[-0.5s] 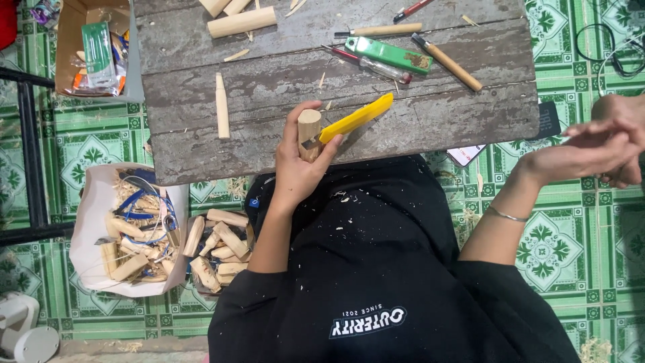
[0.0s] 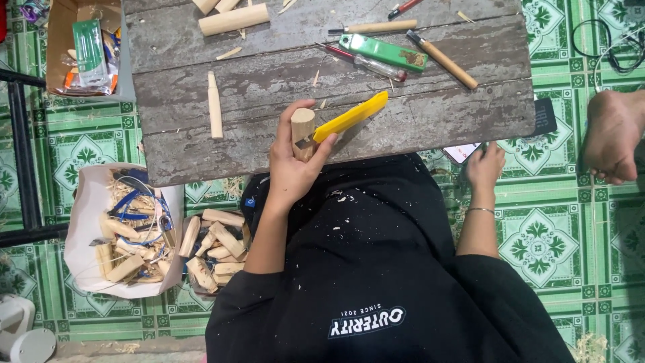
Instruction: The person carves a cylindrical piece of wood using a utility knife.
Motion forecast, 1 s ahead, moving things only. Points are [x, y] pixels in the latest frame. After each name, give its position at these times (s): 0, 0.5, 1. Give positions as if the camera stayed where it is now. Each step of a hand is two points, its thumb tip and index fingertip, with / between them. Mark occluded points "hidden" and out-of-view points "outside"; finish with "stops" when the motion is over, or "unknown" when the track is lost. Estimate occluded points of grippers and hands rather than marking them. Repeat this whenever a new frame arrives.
right hand: [479, 151]/[488, 145] [478, 150]/[487, 146] [484, 150]/[502, 139]

